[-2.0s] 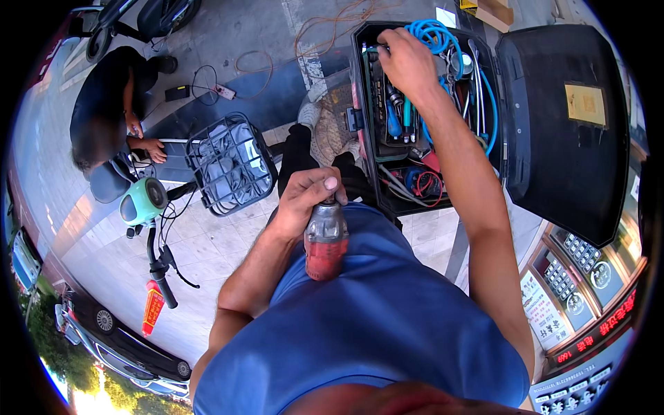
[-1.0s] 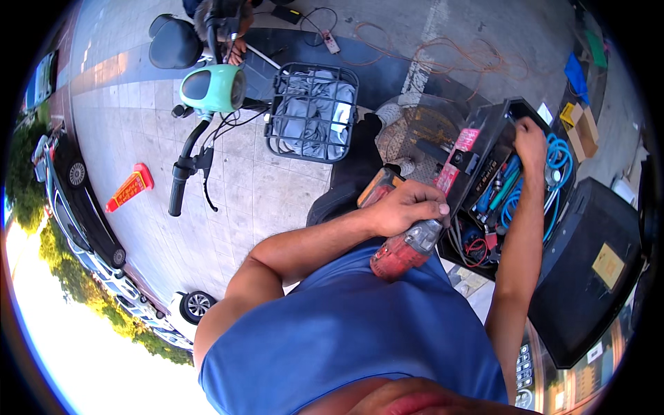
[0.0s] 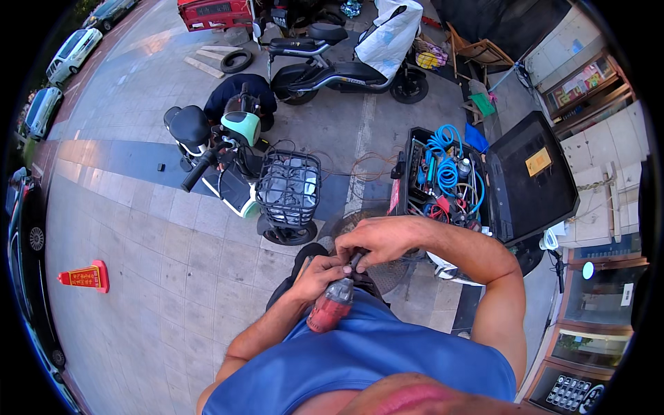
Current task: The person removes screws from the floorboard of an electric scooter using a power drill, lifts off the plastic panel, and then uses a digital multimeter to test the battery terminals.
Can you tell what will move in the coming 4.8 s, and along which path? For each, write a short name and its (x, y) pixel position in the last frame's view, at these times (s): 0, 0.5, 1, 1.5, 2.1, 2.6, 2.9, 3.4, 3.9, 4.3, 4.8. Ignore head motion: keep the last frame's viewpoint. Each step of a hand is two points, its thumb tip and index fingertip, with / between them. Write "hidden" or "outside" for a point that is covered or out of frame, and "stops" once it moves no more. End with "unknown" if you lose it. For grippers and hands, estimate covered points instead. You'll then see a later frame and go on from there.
red cordless drill: (332, 306) (246, 338) (125, 291) (122, 215) (219, 183) (255, 201) (256, 204) (252, 196) (254, 195) stops
metal socket bit: (356, 259) (210, 299) (98, 280) (107, 195) (222, 163) (256, 187) (257, 190) (253, 186) hidden hidden hidden
left hand: (347, 266)/(352, 275) (232, 298)/(247, 297) (99, 284)/(107, 279) (102, 194)/(108, 197) (169, 177)/(169, 182) (180, 211)/(180, 214) (191, 212)/(191, 217) (227, 207)/(225, 211) (234, 201)/(234, 208) (233, 199)/(236, 207) (232, 197)/(234, 199)
right hand: (362, 271)/(347, 258) (220, 310)/(195, 293) (130, 303)/(120, 285) (128, 214)/(126, 204) (217, 179)/(218, 180) (254, 195)/(255, 196) stops

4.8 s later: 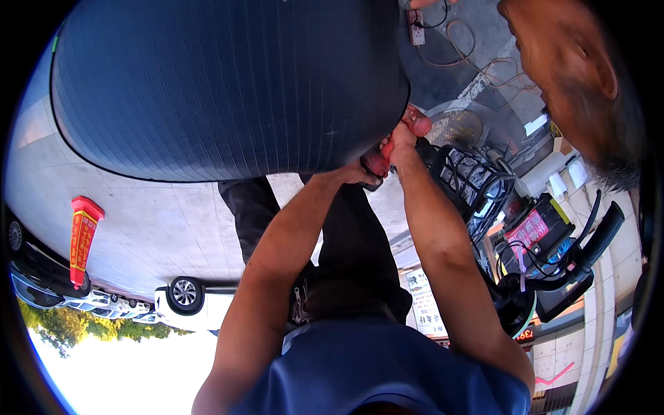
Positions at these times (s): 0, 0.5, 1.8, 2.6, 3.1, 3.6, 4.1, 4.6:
left hand: (380, 185)/(360, 146) (386, 187)/(361, 154) (371, 182)/(350, 159) (371, 167)/(336, 126) (395, 183)/(364, 169) (385, 177)/(355, 156) (381, 178)/(338, 155) (384, 176)/(344, 153)

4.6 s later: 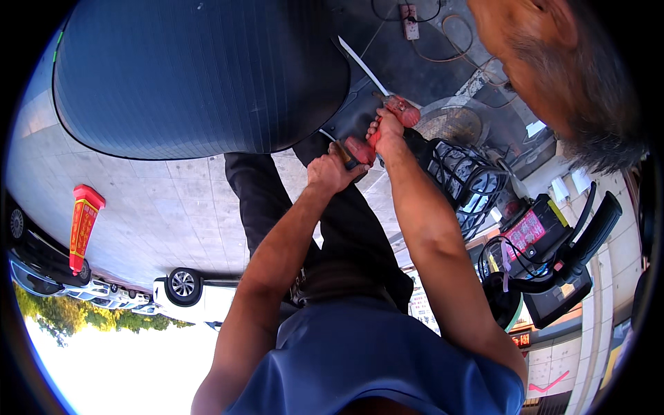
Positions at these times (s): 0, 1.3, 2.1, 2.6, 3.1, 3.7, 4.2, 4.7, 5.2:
red cordless drill: (382, 129) (385, 130) (378, 145) (338, 186) (344, 168) (356, 135) (372, 131) (371, 123) (373, 129)
metal socket bit: hidden hidden (383, 105) (358, 139) (367, 129) hidden hidden hidden hidden
left hand: (368, 169)/(330, 145) (375, 161)/(355, 151) (355, 158)/(335, 138) (339, 69)/(348, 44) (346, 67)/(349, 42) (341, 110)/(332, 87) (354, 161)/(338, 159) (349, 134)/(321, 122) (371, 119)/(348, 120)
right hand: (376, 109)/(379, 118) (378, 111)/(380, 120) (377, 121)/(377, 128) (337, 169)/(341, 166) (347, 150)/(347, 153) (368, 111)/(363, 117) (369, 107)/(368, 116) (376, 99)/(372, 106) (371, 108)/(369, 115)

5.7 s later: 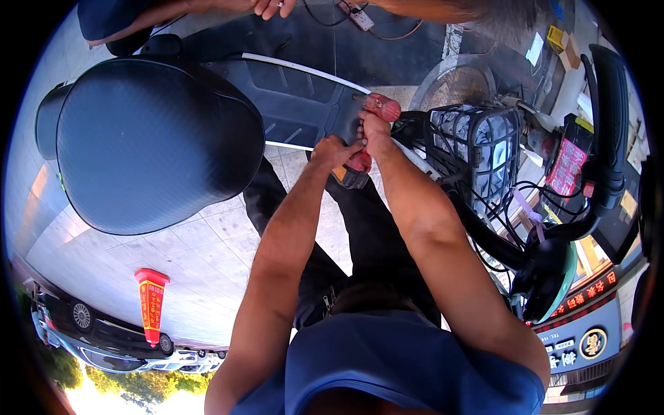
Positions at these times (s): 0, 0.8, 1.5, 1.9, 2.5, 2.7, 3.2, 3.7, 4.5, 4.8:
red cordless drill: (369, 133) (370, 135) (364, 175) (343, 244) (331, 213) (317, 191) (327, 200) (317, 211) stops
metal socket bit: hidden (358, 98) (355, 119) (334, 201) (336, 191) (325, 173) hidden hidden hidden hidden
dark plastic floorboard panel: (294, 103) (294, 103) (294, 103) (294, 103) (294, 103) (294, 103) (294, 103) (280, 100) (288, 81) (301, 68)
left hand: (365, 143)/(342, 154) (369, 146)/(346, 156) (323, 130)/(325, 136) (319, 174)/(326, 177) (285, 173)/(289, 184) (308, 163)/(302, 168) (321, 155)/(316, 152) (186, 108)/(177, 96) (193, 85)/(191, 89) (194, 85)/(193, 91)
right hand: (360, 112)/(362, 119) (361, 114)/(362, 118) (364, 149)/(359, 153) (346, 237)/(333, 226) (320, 217)/(328, 208) (313, 198)/(322, 187) (318, 171)/(322, 167) (354, 131)/(359, 114) (371, 95)/(379, 85) (413, 67)/(417, 61)

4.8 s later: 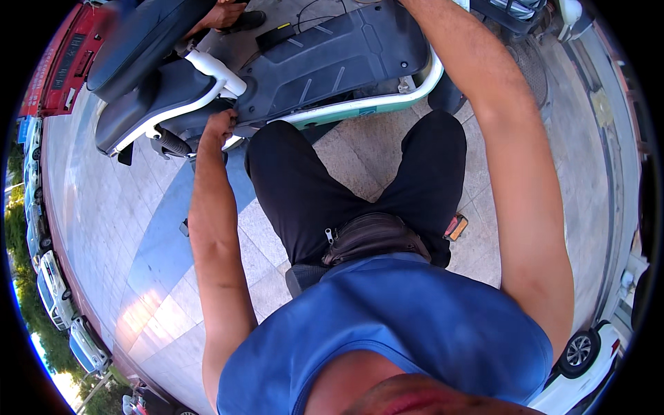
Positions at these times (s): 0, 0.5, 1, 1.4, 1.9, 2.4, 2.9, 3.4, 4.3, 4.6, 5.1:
dark plastic floorboard panel: (324, 64) (325, 56) (378, 81) (474, 174) (482, 189) (486, 159) stops
left hand: (235, 114)/(235, 117) (223, 103)/(217, 109) (238, 125)/(239, 121) (386, 165)/(388, 155) (386, 138)/(392, 142) (463, 158)/(459, 163) (641, 224)/(638, 212) unknown
right hand: outside outside (522, 15)/(511, 1) (556, 209)/(555, 204) (512, 245)/(511, 245) (494, 191)/(480, 189) (608, 249)/(604, 244) unknown

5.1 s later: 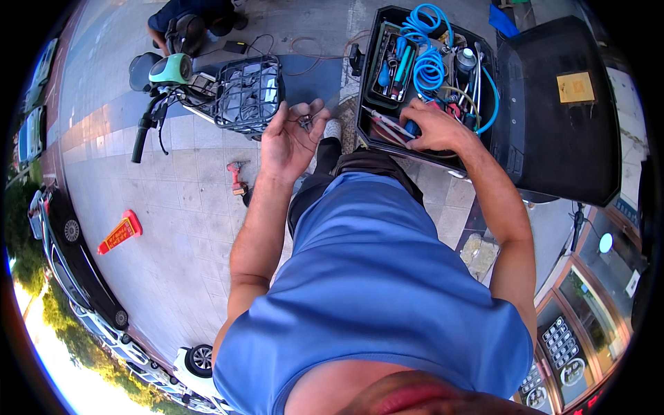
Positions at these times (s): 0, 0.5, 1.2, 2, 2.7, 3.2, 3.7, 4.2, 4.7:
blue multimeter with test leads: (413, 127) (491, 128) (220, 306) (179, 348) (116, 311) (76, 281) (72, 241) (58, 213) (50, 189)
left hand: (279, 105)/(302, 112) (274, 114)/(290, 132) (246, 288)/(246, 267) (196, 339)/(187, 336) (129, 311)/(122, 308) (84, 287)/(76, 274) (67, 234)/(72, 225) (59, 219)/(63, 191) (49, 187)/(63, 165)
right hand: (412, 146)/(407, 122) (538, 140)/(541, 114) (250, 297)/(239, 290) (187, 355)/(166, 342) (118, 309)/(116, 300) (99, 248)/(100, 242) (83, 246)/(75, 223) (65, 213)/(66, 204) (59, 193)/(54, 193)

